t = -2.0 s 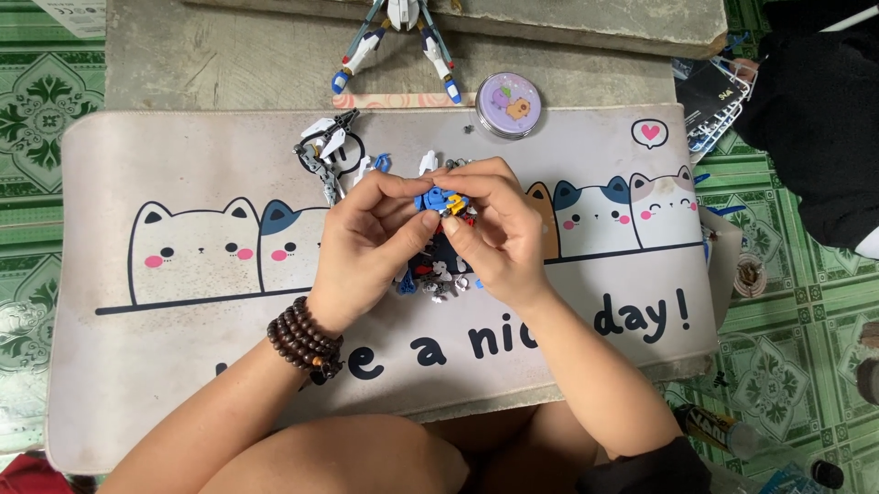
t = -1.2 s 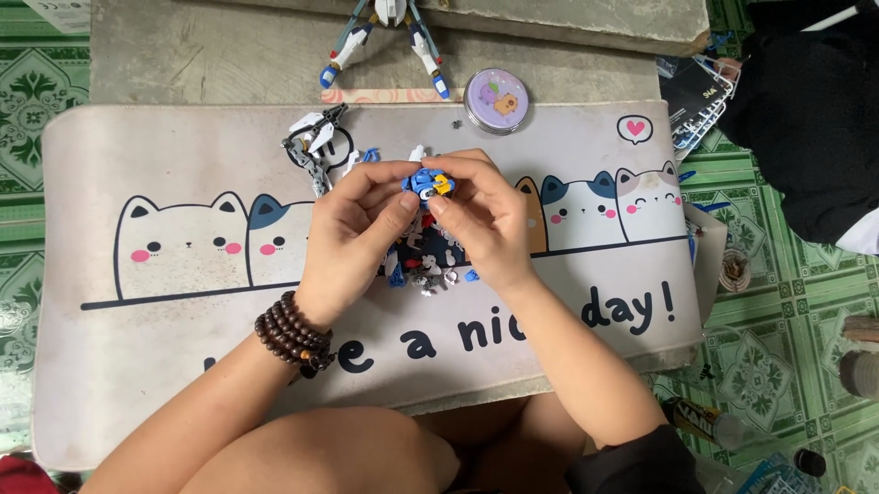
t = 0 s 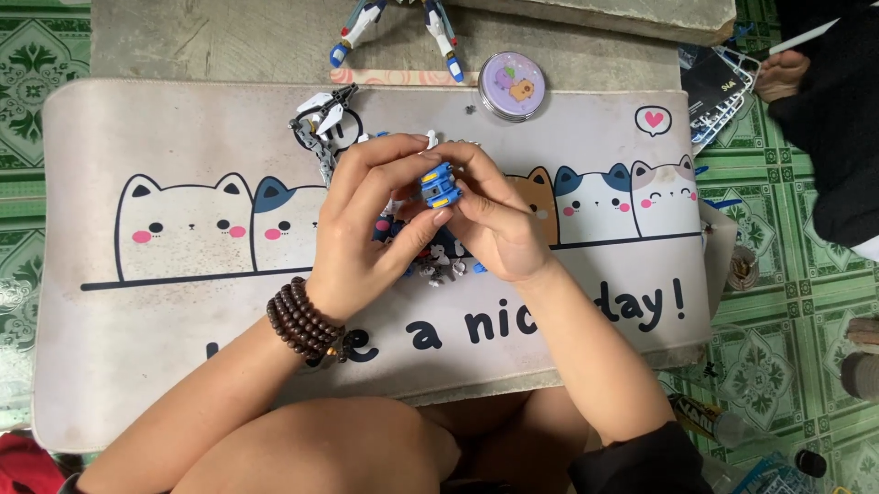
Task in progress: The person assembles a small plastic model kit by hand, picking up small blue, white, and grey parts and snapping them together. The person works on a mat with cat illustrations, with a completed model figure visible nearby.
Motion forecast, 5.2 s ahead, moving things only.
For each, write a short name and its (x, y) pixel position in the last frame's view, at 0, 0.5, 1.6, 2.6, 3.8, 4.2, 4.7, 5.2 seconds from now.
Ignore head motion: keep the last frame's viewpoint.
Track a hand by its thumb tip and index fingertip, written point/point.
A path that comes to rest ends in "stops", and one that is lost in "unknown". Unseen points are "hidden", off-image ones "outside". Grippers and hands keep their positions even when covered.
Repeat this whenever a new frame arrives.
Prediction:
blue, yellow and grey model torso assembly: (438, 185) (448, 193) (462, 199) (460, 202) (467, 218) (467, 227) stops
left hand: (447, 206)/(437, 154) (455, 214)/(448, 159) (433, 193)/(451, 171) (431, 197)/(454, 157) (435, 218)/(464, 178) (432, 222)/(461, 178) (449, 223)/(470, 197) (445, 230)/(461, 203)
right hand: (461, 190)/(426, 150) (484, 177)/(433, 166) (498, 168)/(431, 186) (503, 156)/(473, 238) (498, 173)/(487, 254) (502, 198)/(481, 257) (457, 259)/(442, 237) (451, 262)/(445, 248)

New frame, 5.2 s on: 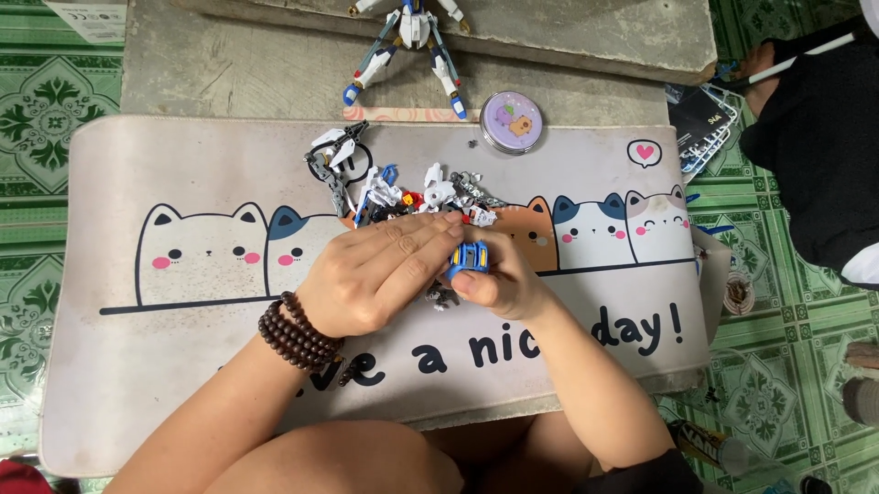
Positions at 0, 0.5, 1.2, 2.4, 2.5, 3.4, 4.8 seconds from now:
blue, yellow and grey model torso assembly: (468, 258) (467, 255) (467, 256) (458, 242) (458, 242) (445, 233) (445, 227)
left hand: (449, 255)/(463, 230) (449, 250)/(458, 229) (447, 254)/(460, 233) (462, 267)/(463, 220) (460, 259)/(463, 220) (446, 246)/(438, 215) (410, 220)/(438, 216)
right hand: (453, 285)/(446, 271) (459, 275)/(441, 272) (465, 277)/(449, 277) (431, 261)/(459, 207) (436, 250)/(461, 203) (436, 245)/(438, 202) (430, 247)/(444, 203)

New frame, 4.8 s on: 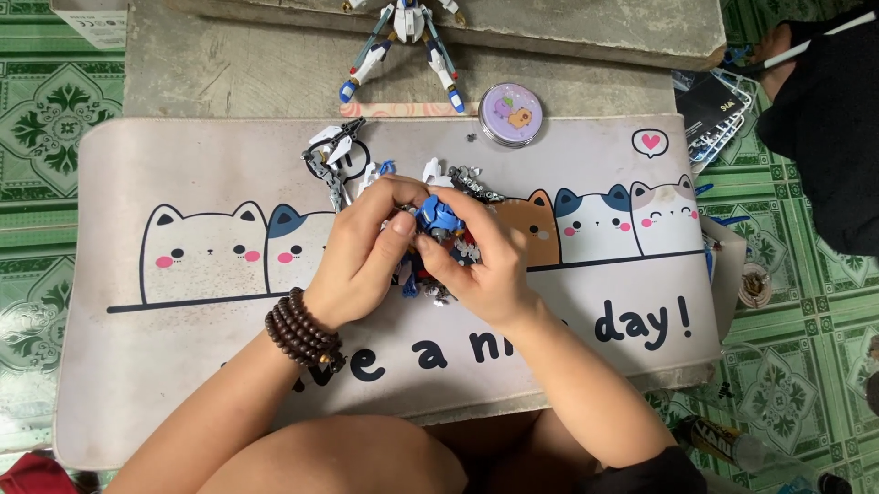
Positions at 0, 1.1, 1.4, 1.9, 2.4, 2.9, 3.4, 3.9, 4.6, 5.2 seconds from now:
blue, yellow and grey model torso assembly: (437, 218) (445, 230) (442, 230) (429, 228) (425, 223) (431, 220) (432, 224) (438, 219) (451, 240) (451, 248)
left hand: (399, 211)/(430, 207) (439, 257)/(431, 205) (436, 246)/(439, 194) (420, 243)/(434, 203) (415, 225)/(425, 210) (414, 231)/(439, 189) (422, 235)/(442, 193) (416, 233)/(427, 185) (427, 250)/(438, 206) (421, 263)/(447, 211)
right hand: (423, 238)/(436, 194) (454, 251)/(461, 203) (443, 256)/(449, 202) (444, 233)/(421, 221) (438, 220)/(422, 241) (452, 213)/(423, 228) (453, 214)/(424, 229) (439, 233)/(438, 189) (451, 262)/(461, 215) (444, 267)/(462, 226)

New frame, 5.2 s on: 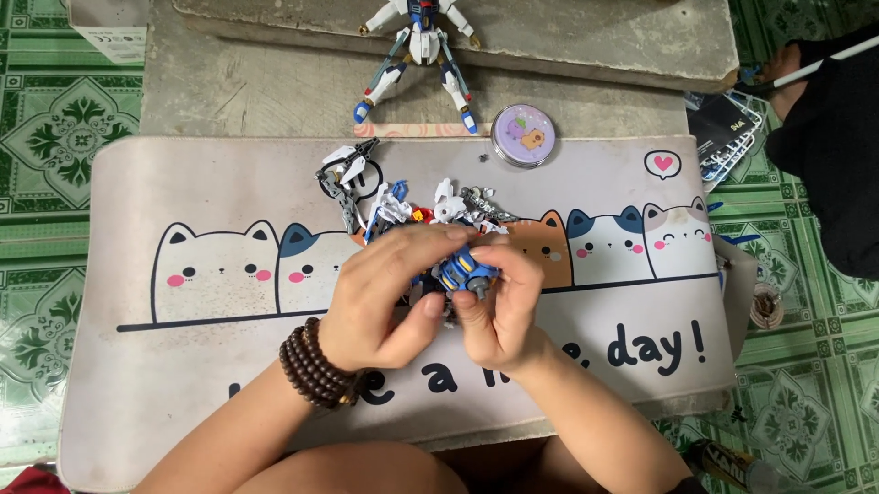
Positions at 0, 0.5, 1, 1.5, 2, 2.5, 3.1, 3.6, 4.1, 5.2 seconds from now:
blue, yellow and grey model torso assembly: (466, 273) (443, 300) (446, 293) (481, 256) (466, 237) (473, 227) (472, 227) (485, 221) (477, 206) (464, 222)
blue plastic armor shell: hidden hidden hidden (444, 311) (425, 289) (412, 265) (405, 234) (399, 208) (409, 195) hidden
small yellow plastic trim piece: hidden hidden hidden (481, 265) (462, 241) (470, 226) (466, 230) (488, 223) (478, 203) (463, 211)
left hand: (437, 290)/(463, 237) (417, 259)/(439, 285) (431, 246)/(429, 285) (489, 321)/(449, 300) (422, 222)/(419, 232) (411, 218)/(409, 195) (399, 201)/(406, 188) (381, 188)/(387, 177) (416, 204)/(410, 171) (437, 231)/(443, 195)
right hand: (457, 291)/(476, 250) (458, 317)/(453, 280) (468, 298)/(459, 266) (501, 253)/(485, 236) (487, 228)/(465, 209) (496, 209)/(456, 206) (494, 214)/(460, 197) (506, 210)/(461, 197) (501, 196)/(461, 181) (513, 200)/(441, 239)

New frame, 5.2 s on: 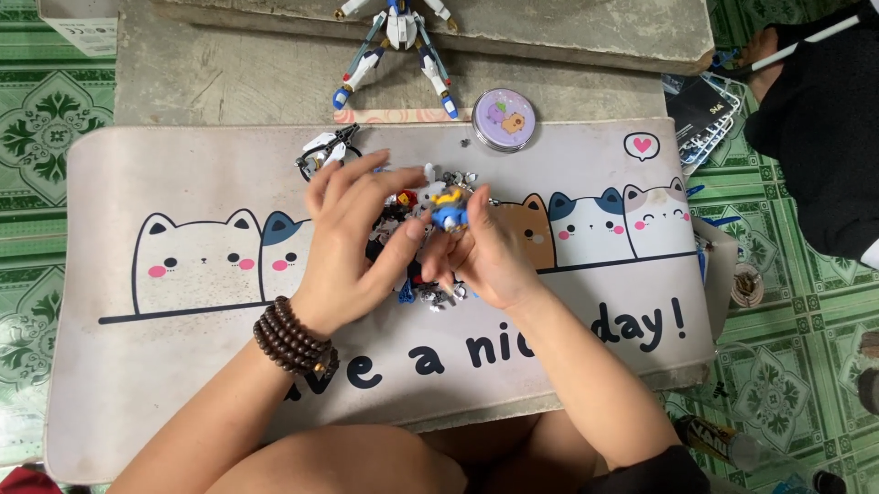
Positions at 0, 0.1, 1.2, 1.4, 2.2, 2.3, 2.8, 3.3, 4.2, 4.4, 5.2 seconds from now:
blue, yellow and grey model torso assembly: (449, 209) (441, 217) (436, 208) (440, 213) (437, 230) (434, 229) (437, 230) (461, 216) (458, 210) (448, 212) (446, 243)
small yellow plastic trim piece: (448, 198) (439, 207) (423, 213) (426, 223) (426, 244) (424, 247) (421, 251) (410, 218) hidden hidden hidden
left hand: (421, 216)/(425, 181) (427, 226)/(438, 186) (415, 215)/(422, 190) (424, 232)/(422, 211) (441, 253)/(417, 238) (442, 251)/(417, 237) (445, 258)/(415, 241) (424, 235)/(398, 207) (421, 234)/(422, 202) (442, 247)/(425, 218) (426, 261)/(419, 245)
right hand: (497, 185)/(426, 226) (482, 197)/(426, 219) (427, 227)/(430, 181) (443, 218)/(429, 184) (446, 220)/(414, 209) (447, 216)/(413, 209) (448, 219)/(424, 215) (481, 193)/(442, 202) (482, 190)/(442, 189) (471, 197)/(431, 189) (460, 246)/(435, 223)

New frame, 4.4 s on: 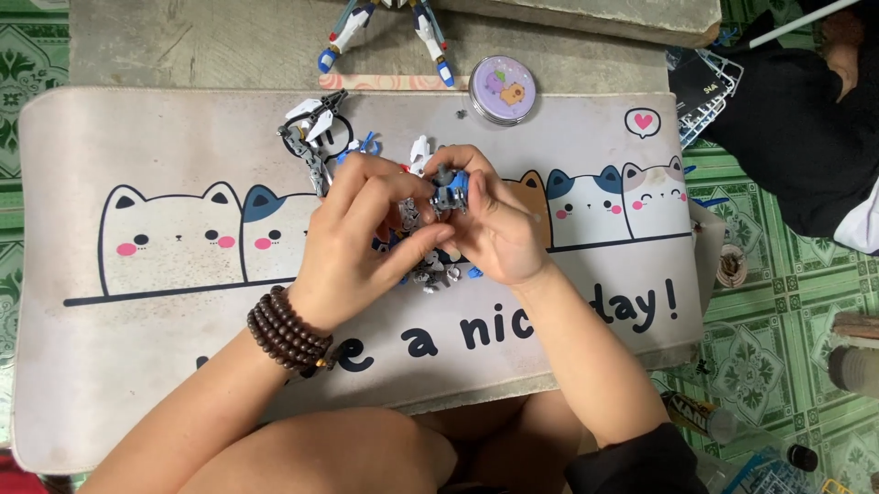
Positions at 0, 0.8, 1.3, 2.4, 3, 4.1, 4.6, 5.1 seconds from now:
blue, yellow and grey model torso assembly: (449, 189) (446, 223) (448, 232) (435, 204) (438, 209) (427, 196) (438, 189) (430, 182)
left hand: (441, 227)/(424, 195) (423, 242)/(417, 225) (440, 248)/(421, 232) (422, 210)/(418, 195) (405, 204)/(420, 200) (415, 207)/(411, 186) (422, 208)/(420, 178) (409, 188)/(414, 168)
right hand: (474, 173)/(430, 164) (463, 226)/(434, 201) (468, 232)/(435, 213) (460, 193)/(446, 208) (460, 203)/(443, 219) (438, 199)/(436, 175) (472, 170)/(432, 154) (463, 174)/(427, 153)

